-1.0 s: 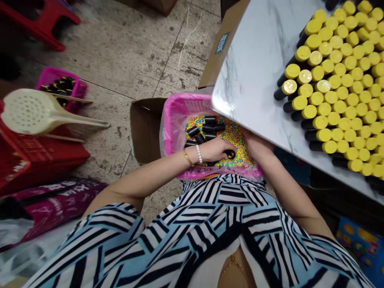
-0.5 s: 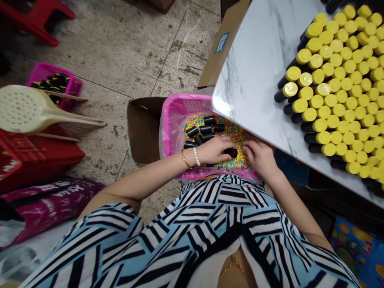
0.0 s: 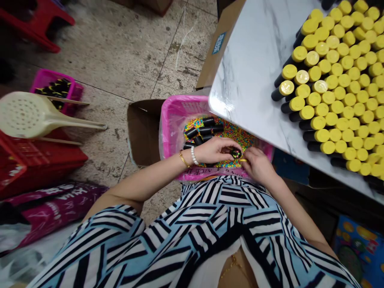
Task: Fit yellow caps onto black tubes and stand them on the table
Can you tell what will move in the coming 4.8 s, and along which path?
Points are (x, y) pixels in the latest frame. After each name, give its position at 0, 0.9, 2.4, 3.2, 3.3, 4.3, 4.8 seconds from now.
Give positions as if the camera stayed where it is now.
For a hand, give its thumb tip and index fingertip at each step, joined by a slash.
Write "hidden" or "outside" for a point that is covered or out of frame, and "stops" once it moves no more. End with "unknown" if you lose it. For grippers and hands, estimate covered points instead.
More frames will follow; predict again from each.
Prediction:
black tube: (234, 152) (233, 152) (238, 108) hidden hidden (232, 107) (233, 109)
yellow cap: (242, 161) (248, 159) (249, 108) (238, 104) stops
left hand: (234, 158)/(241, 150) (231, 156)/(237, 150) (239, 113)/(244, 101) (242, 99)/(238, 102) (239, 97)/(239, 98) (236, 113)/(239, 103) (238, 116)/(238, 106)
right hand: (244, 158)/(244, 160) (247, 159)/(248, 153) (248, 105)/(251, 101) (238, 99)/(244, 101) (237, 99)/(243, 99) (238, 96)/(239, 98) (239, 96)/(243, 100)

